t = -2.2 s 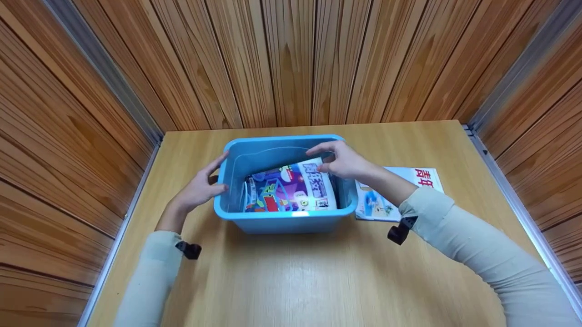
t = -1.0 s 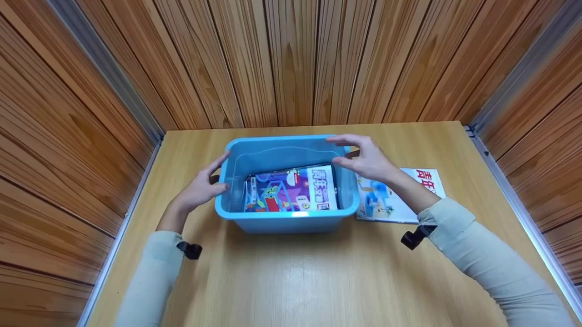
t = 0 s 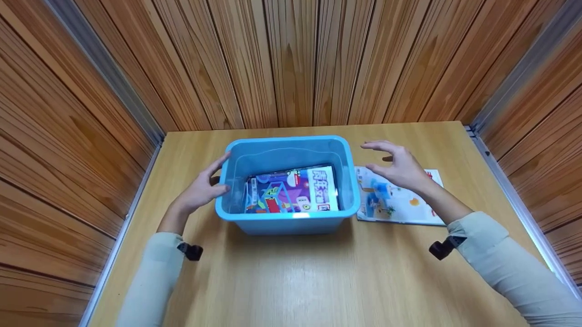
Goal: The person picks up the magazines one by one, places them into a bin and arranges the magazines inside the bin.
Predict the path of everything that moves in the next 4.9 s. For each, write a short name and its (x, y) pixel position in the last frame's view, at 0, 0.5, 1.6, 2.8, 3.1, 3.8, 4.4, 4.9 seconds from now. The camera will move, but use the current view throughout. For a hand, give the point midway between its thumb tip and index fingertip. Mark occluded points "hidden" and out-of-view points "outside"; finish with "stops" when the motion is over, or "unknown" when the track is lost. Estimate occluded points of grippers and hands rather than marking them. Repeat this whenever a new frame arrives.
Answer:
right hand: (368, 157) (385, 165) (422, 179) (429, 185) (424, 190) (423, 192) (424, 191) (430, 182)

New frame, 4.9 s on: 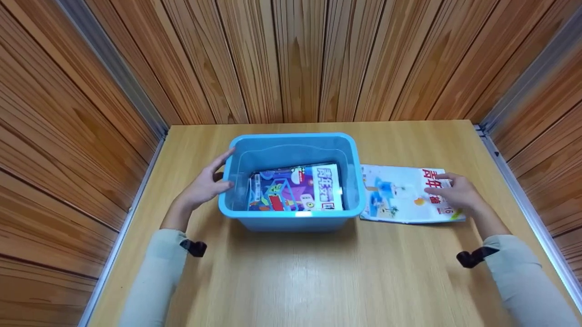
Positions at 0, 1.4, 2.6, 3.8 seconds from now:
white magazine with red title: (410, 193) (400, 191) (403, 181) (422, 154)
right hand: (437, 182) (430, 178) (435, 174) (466, 149)

